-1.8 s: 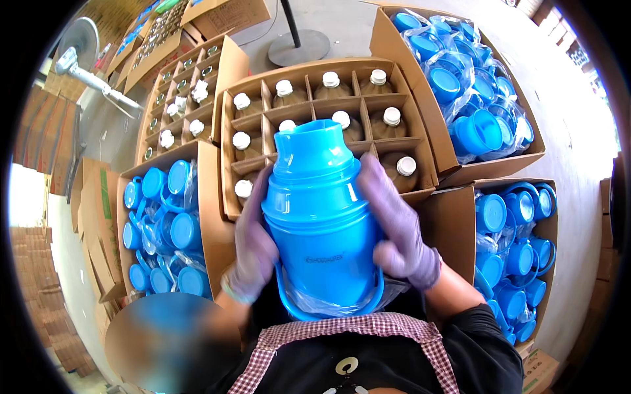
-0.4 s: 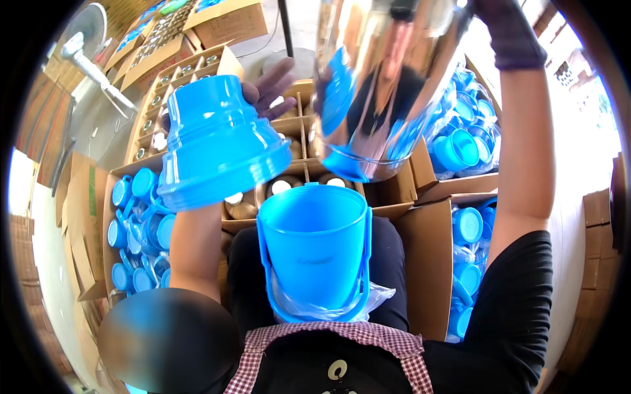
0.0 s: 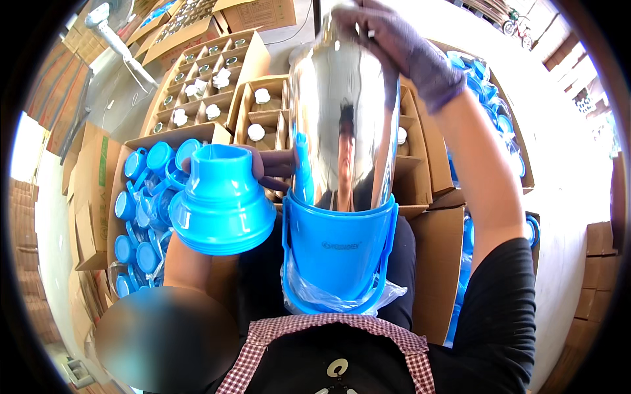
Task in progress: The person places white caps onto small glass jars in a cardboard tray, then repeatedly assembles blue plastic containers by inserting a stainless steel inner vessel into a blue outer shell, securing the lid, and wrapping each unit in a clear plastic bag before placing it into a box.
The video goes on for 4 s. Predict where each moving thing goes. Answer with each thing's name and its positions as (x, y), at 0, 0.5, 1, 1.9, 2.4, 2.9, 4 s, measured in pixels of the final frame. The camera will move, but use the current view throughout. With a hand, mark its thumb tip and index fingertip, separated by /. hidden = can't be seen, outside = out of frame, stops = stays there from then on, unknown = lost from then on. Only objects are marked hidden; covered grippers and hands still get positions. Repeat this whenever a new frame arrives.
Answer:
blue thermos shell with handle: (338, 251) (338, 251) (338, 251) (338, 251) (338, 251) (338, 251) (298, 323)
blue thermos top with spout: (222, 202) (333, 124) (332, 153) (338, 169) (338, 165) (336, 177) outside
silver inner vessel with white cap: (345, 123) (330, 189) (338, 126) (338, 126) (338, 126) (338, 126) outside
left hand: (215, 117)/(245, 108) (300, 93)/(336, 96) (298, 111)/(345, 103) (311, 134)/(350, 125) (312, 134)/(341, 141) (311, 153)/(328, 137) (256, 272)/(308, 247)
right hand: (339, 18)/(338, 19) (370, 192)/(381, 175) (332, 113)/(317, 90) (328, 183)/(342, 104) (341, 171)/(345, 110) (362, 196)/(348, 110) outside

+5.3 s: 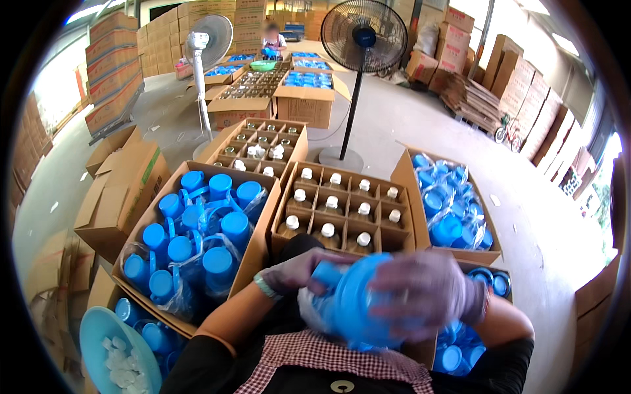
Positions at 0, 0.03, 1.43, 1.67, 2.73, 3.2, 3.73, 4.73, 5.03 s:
blue thermos shell with handle: (333, 300) (346, 299) (380, 290) (318, 293) (376, 285) (346, 314) (358, 314) (304, 235) (296, 248)
blue thermos top with spout: (375, 300) (393, 285) (406, 252) (362, 312) (403, 290) (418, 298) (407, 283) (225, 173) (206, 175)
silver inner vessel with white cap: hidden hidden (412, 220) (413, 227) (421, 283) (424, 288) (406, 272) hidden hidden
clear plastic bag: (314, 313) (324, 316) (373, 320) (372, 317) (365, 282) (309, 322) (328, 327) (323, 276) (308, 260)
left hand: (340, 290)/(364, 254) (344, 284)/(363, 252) (376, 306)/(364, 259) (321, 295)/(336, 259) (335, 240)/(349, 209) (321, 278)/(318, 266) (316, 295)/(319, 274) (226, 257)/(240, 235) (207, 248)/(219, 236)
right hand: (399, 304)/(383, 282) (400, 294)/(385, 273) (398, 232)/(405, 216) (358, 306)/(349, 278) (387, 320)/(441, 222) (392, 321)/(421, 236) (376, 299)/(403, 205) (362, 276)/(362, 252) (359, 272)/(368, 252)

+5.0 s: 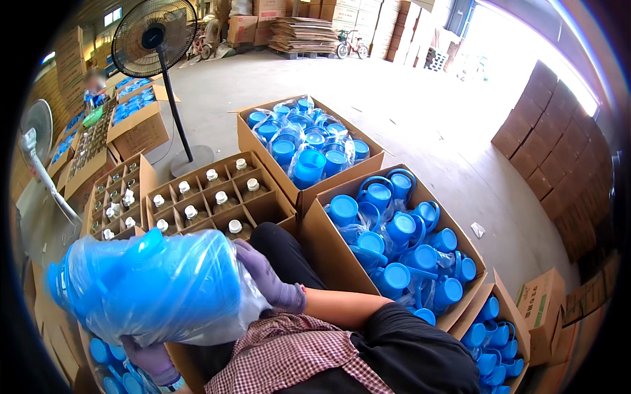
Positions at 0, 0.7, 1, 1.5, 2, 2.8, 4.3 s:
blue thermos shell with handle: (168, 286) (188, 275) (186, 274) (187, 305) (143, 325) (149, 377) (178, 379)
blue thermos top with spout: (69, 281) (88, 269) (94, 276) (108, 238) (178, 276) (118, 359) (171, 376)
silver inner vessel with white cap: hidden hidden hidden (71, 206) (80, 277) (110, 352) hidden
clear plastic bag: (182, 291) (188, 282) (196, 279) (196, 320) (142, 325) (158, 384) (169, 368)
blue cup lid: (145, 333) (145, 333) (145, 333) (145, 333) hidden hidden (167, 378)
left hand: (121, 334)/(123, 316) (131, 316)/(139, 290) (162, 326)/(154, 309) (117, 329)/(114, 302) (122, 282)/(115, 256) (107, 362)/(104, 355) (166, 375)/(161, 373)
right hand: (226, 272)/(221, 249) (251, 261)/(243, 252) (238, 251)/(223, 251) (235, 271)/(212, 253) (209, 305)/(176, 199) (127, 374)/(109, 349) (175, 359)/(163, 355)

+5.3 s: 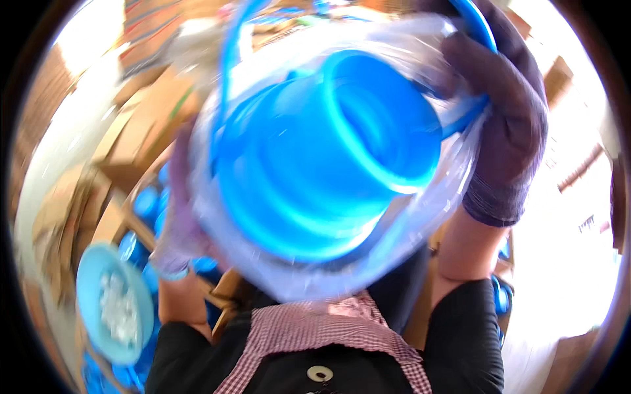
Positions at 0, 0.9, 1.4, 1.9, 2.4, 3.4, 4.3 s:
blue thermos shell with handle: (296, 197) (392, 246) (397, 223) (379, 233) (387, 226) (395, 217) (395, 217)
blue thermos top with spout: (340, 148) (417, 196) (404, 191) (387, 194) (393, 187) (336, 150) (338, 149)
silver inner vessel with white cap: hidden hidden hidden hidden hidden (382, 214) (414, 153)
clear plastic bag: (335, 266) (341, 284) (332, 238) stops
left hand: (228, 270)/(179, 132) (321, 264)/(327, 249) (372, 171)/(387, 185) (371, 175)/(366, 167) (357, 184)/(359, 180) (329, 137)/(335, 131) (344, 120)/(362, 129)
right hand: (436, 75)/(429, 41) (375, 303)/(366, 279) (422, 224)/(429, 196) (425, 209)/(418, 205) (426, 211)/(418, 199) (377, 223)/(384, 205) (452, 72)/(445, 77)

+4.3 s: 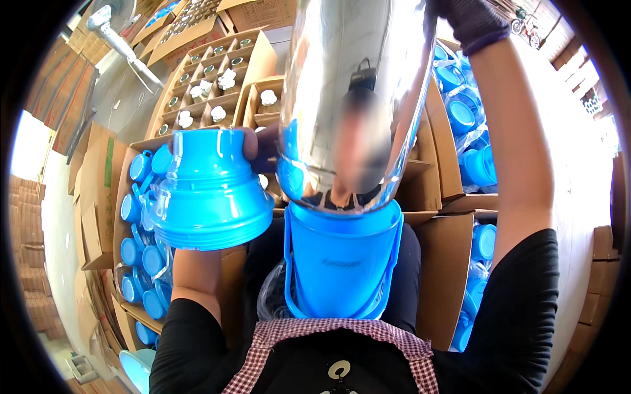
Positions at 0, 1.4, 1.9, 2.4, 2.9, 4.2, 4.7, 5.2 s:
blue thermos shell with handle: (343, 261) (343, 261) (343, 261) (337, 268) (345, 272) (319, 346) (345, 343) (361, 360)
blue thermos top with spout: (211, 192) (341, 173) (338, 180) (341, 179) (344, 186) (342, 377) (388, 342) (411, 324)
silver inner vessel with white cap: (353, 108) hidden hidden hidden (345, 140) hidden hidden hidden
clear plastic bag: (274, 295) (274, 295) (274, 295) (274, 295) hidden (304, 354) (331, 349) (344, 366)
left hand: (186, 150)/(224, 140) (320, 147)/(350, 136) (336, 171)/(335, 149) (286, 178)/(299, 176) (323, 236)/(316, 222) (276, 349)/(271, 270) (310, 354)/(297, 265) (347, 377)/(338, 305)
right hand: outside (353, 129)/(340, 100) (357, 190)/(352, 124) (376, 209)/(381, 167) (389, 186)/(380, 189) (296, 393)/(286, 342) (338, 345)/(346, 291) (395, 304)/(406, 265)

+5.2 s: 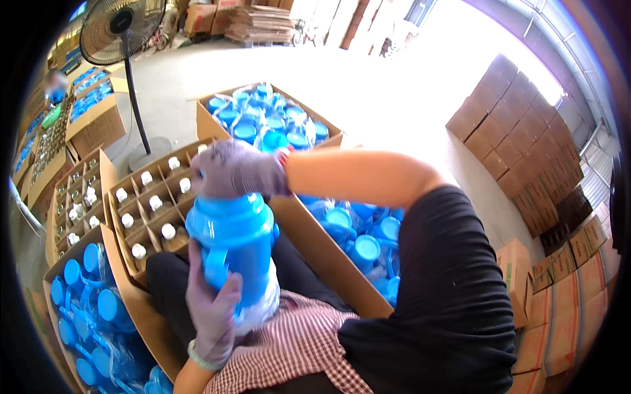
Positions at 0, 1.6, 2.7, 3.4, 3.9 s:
blue thermos shell with handle: (237, 271) (176, 252) (188, 236) (185, 239) (176, 259)
blue thermos top with spout: (229, 212) (82, 223) (87, 215) (89, 224) (86, 226)
silver inner vessel with white cap: hidden hidden (55, 197) (48, 201) (43, 204)
clear plastic bag: (256, 310) (195, 246) (248, 249) (238, 253) (248, 278)
left hand: (227, 277)/(193, 241) (104, 308)/(106, 287) (104, 286)/(128, 306) (100, 286)/(119, 282) (92, 307)/(104, 289)
right hand: (195, 191)/(197, 181) (255, 245)/(249, 231) (235, 256)/(226, 244) (239, 256)/(230, 245) (276, 237)/(268, 232)

